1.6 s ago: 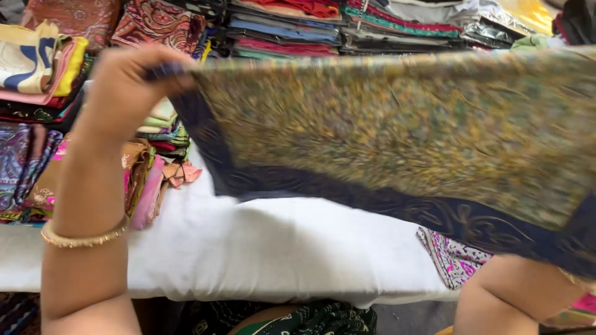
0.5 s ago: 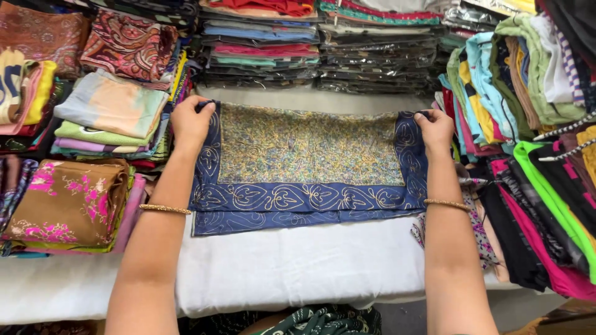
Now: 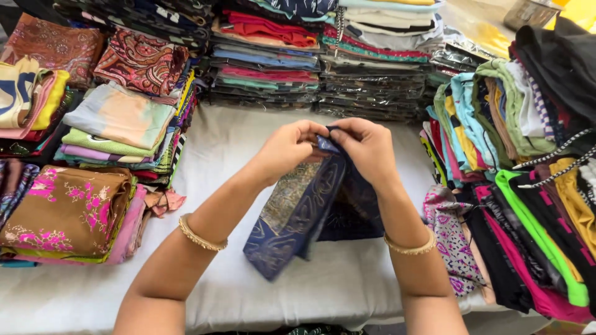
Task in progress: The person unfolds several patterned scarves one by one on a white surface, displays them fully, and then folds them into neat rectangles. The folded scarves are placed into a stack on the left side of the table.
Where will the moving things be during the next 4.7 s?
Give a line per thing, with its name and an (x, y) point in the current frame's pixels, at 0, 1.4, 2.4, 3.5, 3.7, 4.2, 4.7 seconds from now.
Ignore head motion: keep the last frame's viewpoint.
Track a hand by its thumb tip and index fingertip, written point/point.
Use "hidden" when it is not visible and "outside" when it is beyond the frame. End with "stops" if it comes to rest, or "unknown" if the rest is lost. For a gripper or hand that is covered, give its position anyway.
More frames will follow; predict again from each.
green-gold scarf with navy border: (312, 197) (342, 100) (317, 177) (324, 178) (317, 175) (325, 172) (314, 169)
left hand: (313, 147)/(327, 136) (270, 123)/(259, 85) (272, 151)/(271, 137) (308, 175)/(299, 153) (321, 207)/(329, 188) (321, 160)/(311, 155) (296, 150)/(304, 147)
right hand: (336, 132)/(334, 125) (425, 115)/(429, 112) (364, 161)/(365, 157) (348, 195)/(345, 173) (355, 207)/(349, 196) (334, 198)/(329, 186) (333, 173)/(334, 159)

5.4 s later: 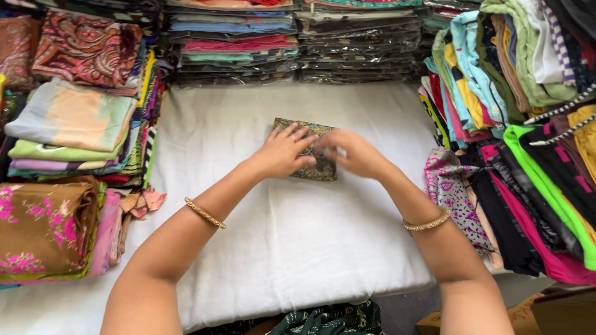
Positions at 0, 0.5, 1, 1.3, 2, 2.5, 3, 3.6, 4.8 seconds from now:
green-gold scarf with navy border: (305, 151) (309, 146) (246, 177) (60, 7) (53, 126) (44, 135) (65, 140) stops
grey scarf with pink and purple paisley: (454, 197) (454, 197) (454, 197) (454, 197) (454, 197) (454, 197) (454, 197) (449, 184) (316, 148)
left hand: (312, 160)/(315, 137) (300, 173)/(310, 156) (225, 147)/(240, 137) (43, 44)/(73, 30) (51, 164)/(76, 137) (119, 134)/(97, 101) (296, 298)/(342, 262) (265, 311)/(281, 317) (327, 150)/(318, 133)
right hand: (327, 155)/(320, 146) (339, 135)/(332, 123) (337, 139)/(332, 128) (338, 142)/(332, 132) (337, 144)/(332, 133) (333, 144)/(329, 135) (423, 124)/(418, 105) (440, 141)/(439, 129) (341, 146)/(339, 139)

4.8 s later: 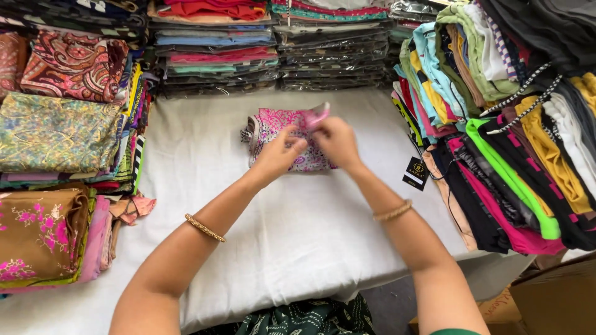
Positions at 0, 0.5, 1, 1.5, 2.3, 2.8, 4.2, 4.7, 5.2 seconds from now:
grey scarf with pink and purple paisley: (291, 140) (282, 157) (291, 111) (262, 138) (249, 134) (273, 137) (284, 173) (289, 168) (289, 85)
left hand: (302, 142)/(294, 128) (269, 114)/(281, 112) (156, 53)/(168, 55) (167, 83)/(159, 70) (200, 123)/(200, 113) (156, 86)/(155, 76) (181, 144)/(179, 143) (212, 145)/(205, 125) (169, 85)/(163, 73)
right hand: (316, 139)/(314, 133) (301, 147)/(302, 122) (405, 74)/(400, 64) (363, 145)/(351, 142) (354, 130)/(348, 122) (411, 51)/(410, 47) (381, 135)/(378, 130) (361, 137)/(365, 122) (405, 82)/(412, 68)

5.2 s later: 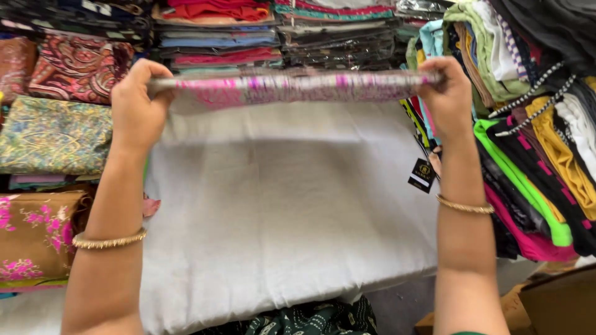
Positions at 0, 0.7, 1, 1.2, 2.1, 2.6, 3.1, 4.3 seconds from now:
grey scarf with pink and purple paisley: (293, 91) (288, 140) (287, 141) (285, 138) (263, 129) (245, 130) (255, 130) (253, 133)
left hand: (175, 91)/(170, 79) (192, 127)/(190, 125) (245, 125)/(240, 109) (278, 140)/(276, 121) (176, 99)/(192, 106) (187, 94)/(200, 102) (236, 123)/(232, 108) (222, 102)/(222, 103)
right hand: (410, 88)/(418, 74) (368, 131)/(370, 130) (338, 118)/(339, 103) (293, 139)/(293, 119) (296, 82)/(300, 79) (215, 104)/(221, 103) (276, 116)/(285, 105) (254, 110)/(250, 106)

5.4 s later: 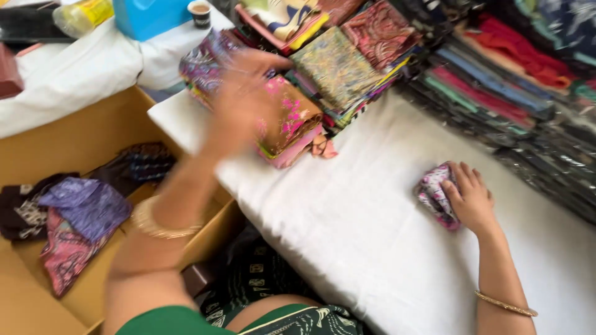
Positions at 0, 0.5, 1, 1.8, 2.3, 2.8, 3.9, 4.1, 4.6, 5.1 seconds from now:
grey scarf with pink and purple paisley: (440, 195) (438, 207) (435, 201) (501, 177) (463, 93) (330, 74) (343, 70) stops
red and cream paisley scarf: hidden hidden hidden (420, 269) (420, 269) (420, 269) (420, 269) (420, 269) (486, 224) (474, 219)
blue geometric-patterned scarf: (151, 166) (150, 184) (208, 195) (476, 246) (476, 246) (476, 246) outside outside stops
black and rust floral scarf: (119, 171) (177, 210) (240, 229) (462, 295) (462, 295) (462, 295) outside outside stops
left hand: (260, 98)/(265, 73) (189, 217)/(174, 191) (189, 199)/(197, 178) (451, 194)/(462, 144) (451, 95)/(446, 59) (325, 61)/(309, 40) (354, 130)/(373, 109) (379, 236)/(391, 210) (448, 210)/(444, 200) (466, 207)/(471, 204)
right hand: (441, 183)/(450, 164) (432, 197)/(441, 180) (449, 186)/(458, 172) (511, 186)/(524, 178) (514, 193)/(525, 175) (477, 232)/(476, 220) outside (519, 320)/(531, 291) (500, 229)/(498, 222) (495, 226)/(514, 192)

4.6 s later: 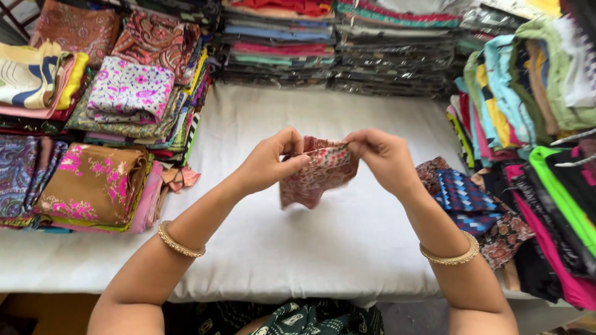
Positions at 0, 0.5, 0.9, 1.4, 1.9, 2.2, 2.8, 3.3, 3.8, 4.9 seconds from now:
red and cream paisley scarf: (317, 171) (298, 180) (279, 177) (318, 130) (329, 141) (303, 146) (285, 148) (298, 148) (292, 152) (139, 83)
left hand: (306, 164)/(300, 156) (314, 154)/(317, 148) (301, 147)/(308, 137) (268, 107)/(267, 101) (267, 160)/(277, 158) (262, 165)/(280, 159) (273, 151)/(277, 136) (298, 167)/(290, 142) (298, 136)/(297, 97) (163, 106)/(102, 88)
right hand: (350, 152)/(346, 147) (338, 157)/(333, 123) (343, 145)/(338, 118) (379, 113)/(377, 104) (402, 161)/(399, 155) (348, 129)/(340, 122) (305, 146)/(288, 135) (324, 143)/(342, 135) (330, 113)/(318, 120) (324, 147)/(324, 145)

